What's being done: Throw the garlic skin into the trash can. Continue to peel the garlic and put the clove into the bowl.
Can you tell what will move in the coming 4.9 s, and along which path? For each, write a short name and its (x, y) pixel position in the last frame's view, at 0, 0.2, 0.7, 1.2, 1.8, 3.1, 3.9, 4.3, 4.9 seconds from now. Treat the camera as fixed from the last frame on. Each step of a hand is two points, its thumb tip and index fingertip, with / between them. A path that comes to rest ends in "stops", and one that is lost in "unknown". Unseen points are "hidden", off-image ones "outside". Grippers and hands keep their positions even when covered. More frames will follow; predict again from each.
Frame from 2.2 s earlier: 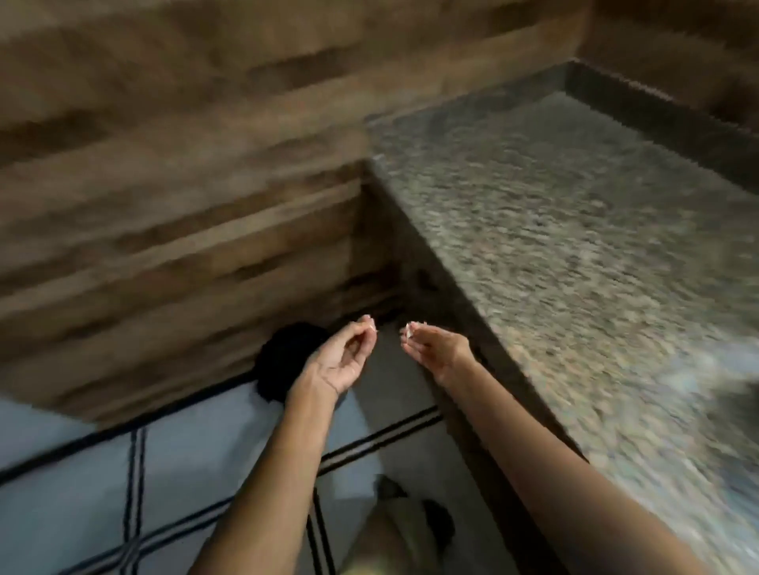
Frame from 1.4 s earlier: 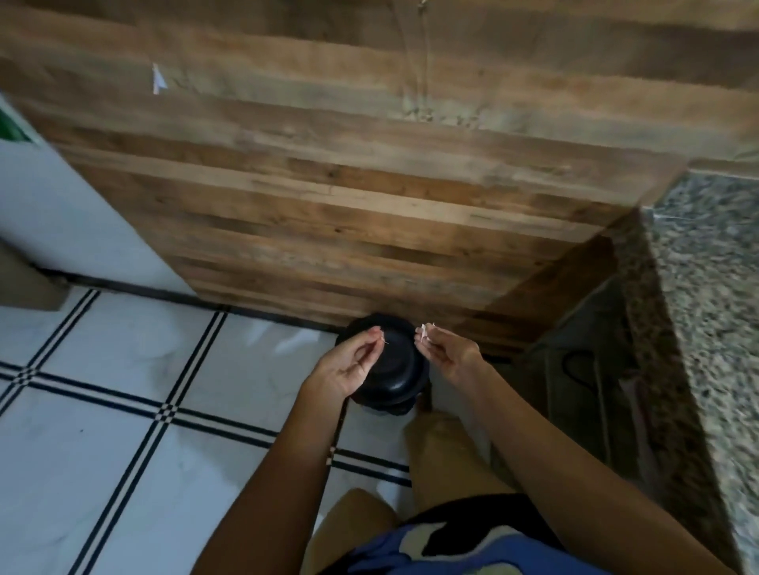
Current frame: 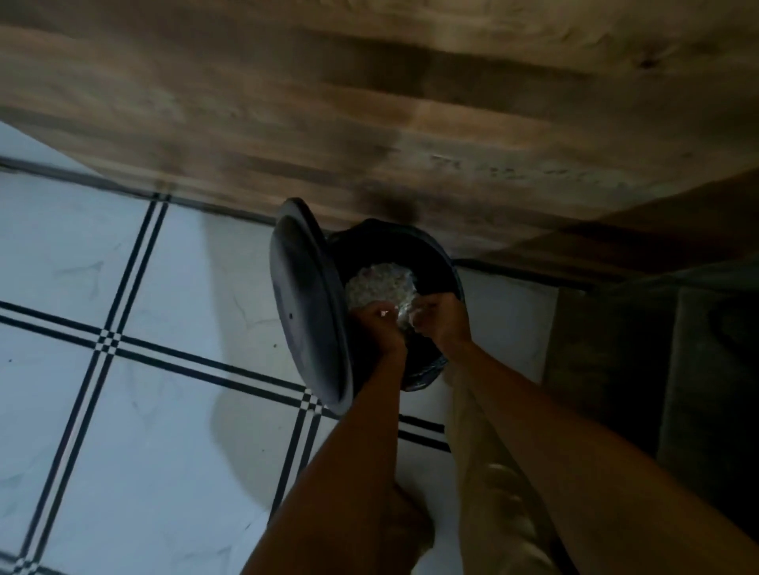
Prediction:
left hand: (380, 311)/(405, 312) (390, 320)/(400, 305) (449, 341)/(451, 323) unknown
right hand: (414, 314)/(407, 314) (413, 304)/(416, 305) (493, 293)/(487, 287) unknown

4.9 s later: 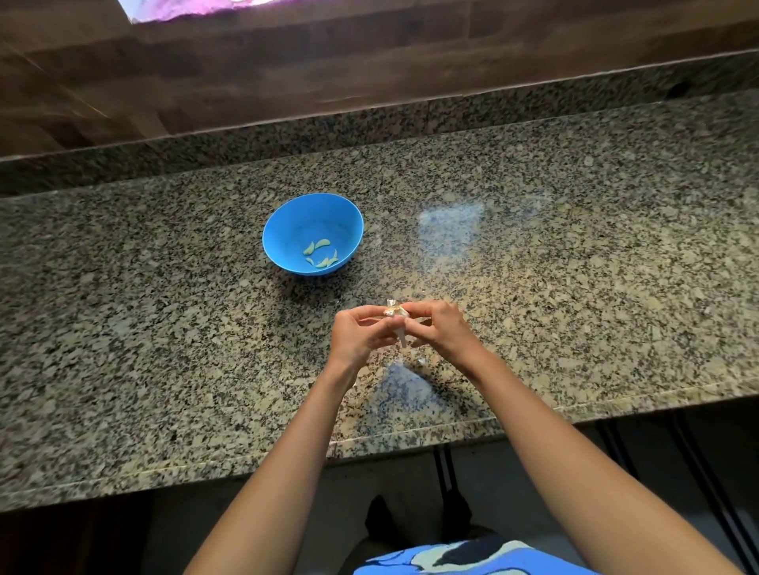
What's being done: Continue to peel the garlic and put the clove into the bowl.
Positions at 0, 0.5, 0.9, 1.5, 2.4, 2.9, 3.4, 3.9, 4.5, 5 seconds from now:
white garlic bulb: (396, 313) (383, 322) (397, 317) (400, 319) (395, 310) (420, 306) (428, 308) stops
left hand: (405, 322)/(399, 314) (383, 322)/(386, 318) (402, 317)/(402, 312) (404, 322)/(402, 315) (403, 308)/(395, 323) (370, 317)/(368, 313) (374, 330)/(372, 329) (387, 338)/(388, 332) (374, 332)/(367, 349) (363, 325)/(364, 340)
right hand: (394, 321)/(391, 311) (390, 315)/(380, 310) (398, 307)/(383, 308) (402, 308)/(387, 309) (398, 310)/(387, 302) (406, 309)/(422, 303) (399, 322)/(397, 324) (381, 340)/(370, 333) (380, 344)/(376, 357) (378, 330)/(375, 345)

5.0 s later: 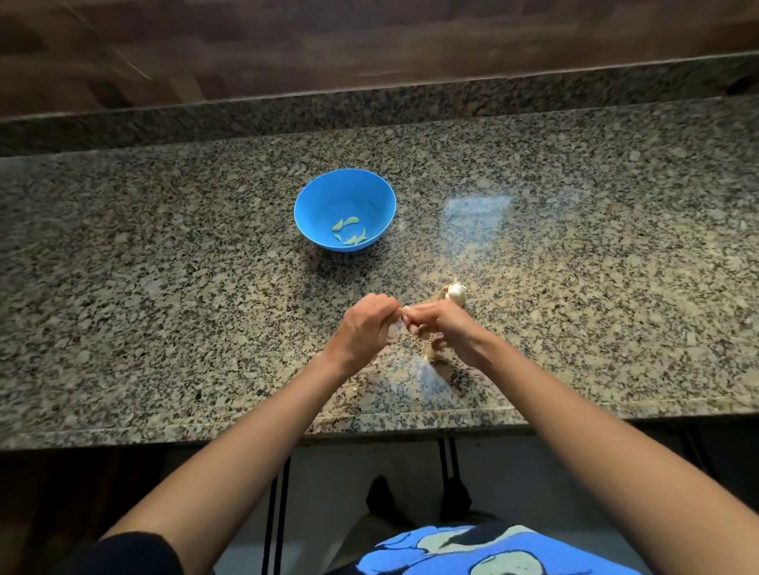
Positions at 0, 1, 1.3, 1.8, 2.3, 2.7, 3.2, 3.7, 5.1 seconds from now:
garlic clove: (402, 314) (409, 315) (409, 314) (413, 308) (404, 309) (400, 321) (362, 323) stops
garlic skin scraps: hidden hidden hidden hidden hidden (411, 332) (408, 338) hidden (307, 363)
left hand: (390, 304)/(389, 319) (404, 316)/(407, 319) (400, 315)/(404, 328) (393, 321)/(397, 327) (403, 316)/(400, 302) (392, 322)/(388, 304) (360, 311)/(355, 305) (434, 355)/(448, 330) (311, 364)/(310, 360)
right hand: (404, 310)/(400, 324) (411, 314)/(405, 318) (418, 318)/(410, 323) (420, 311)/(415, 310) (409, 313)/(402, 323) (412, 327)/(419, 330) (431, 319)/(429, 307) (458, 324)/(454, 313) (378, 356)/(415, 327)

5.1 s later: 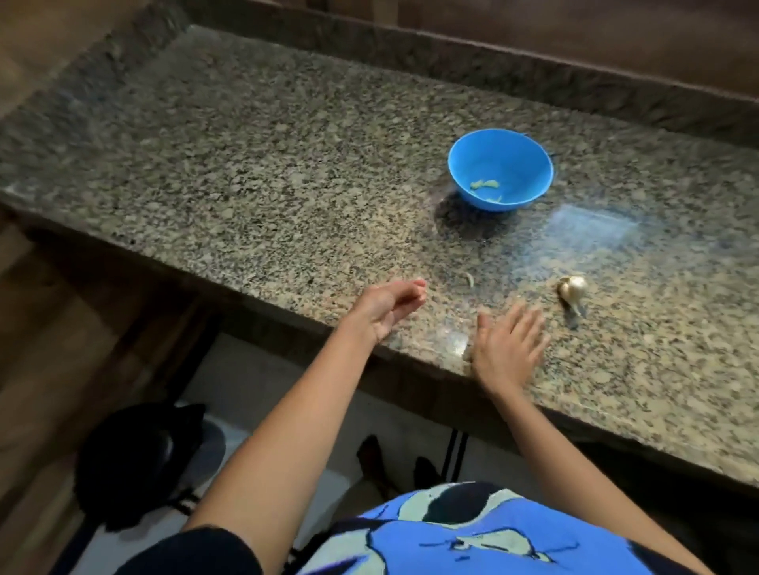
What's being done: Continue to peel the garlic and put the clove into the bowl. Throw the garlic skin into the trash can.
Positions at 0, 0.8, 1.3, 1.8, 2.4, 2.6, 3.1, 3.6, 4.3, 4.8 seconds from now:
garlic skin scraps: (417, 290) (417, 297) (395, 296) (138, 388) (32, 455) (50, 452) (60, 435) (130, 438) hidden hidden
left hand: (422, 293)/(424, 288) (423, 299)/(422, 293) (402, 296)/(399, 292) (138, 385)/(132, 380) (30, 449)/(25, 447) (52, 446)/(44, 446) (58, 429)/(52, 428) (125, 432)/(131, 427) (109, 447)/(111, 440) (97, 293)/(109, 296)
right hand: (482, 311)/(522, 302) (449, 324)/(456, 312) (453, 312)/(464, 312) (193, 374)/(178, 383) (55, 419)/(58, 425) (74, 423)/(86, 431) (87, 407)/(93, 413) (127, 417)/(129, 420) (120, 423)/(116, 426) (118, 276)/(107, 277)

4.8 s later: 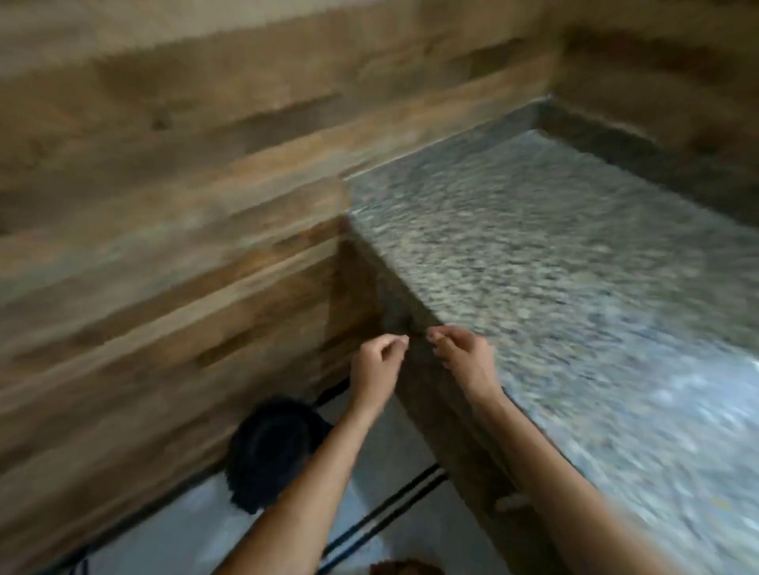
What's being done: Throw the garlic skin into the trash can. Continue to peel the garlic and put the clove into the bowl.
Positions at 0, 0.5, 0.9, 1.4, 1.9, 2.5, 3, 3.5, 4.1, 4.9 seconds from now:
left hand: (408, 341)/(415, 349) outside outside outside outside outside outside outside outside outside
right hand: (432, 336)/(422, 332) outside outside outside outside outside outside outside outside outside

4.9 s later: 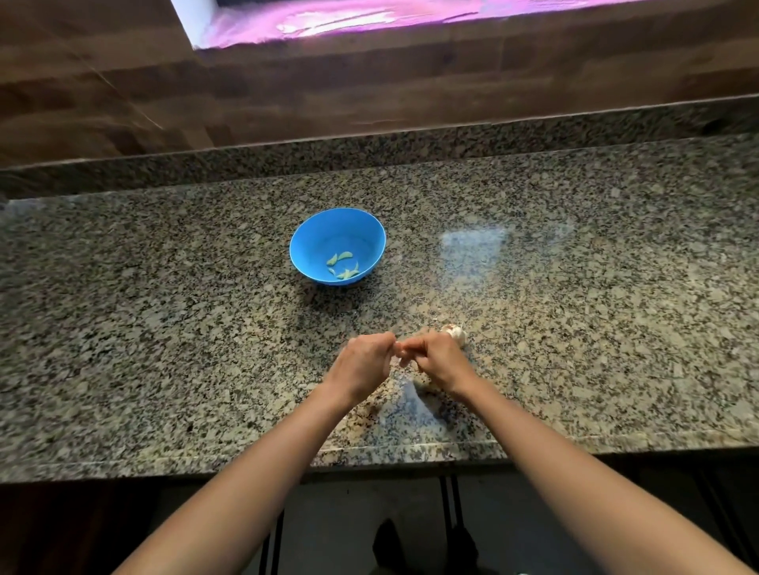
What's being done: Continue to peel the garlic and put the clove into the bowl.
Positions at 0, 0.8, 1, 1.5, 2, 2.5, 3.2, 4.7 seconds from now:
left hand: (392, 339)/(389, 354) (391, 346)/(393, 355) (399, 336)/(407, 351) (382, 354)/(387, 351) (392, 353)/(393, 361) (389, 343)/(392, 359) (400, 350)/(394, 342) (394, 356)/(393, 343)

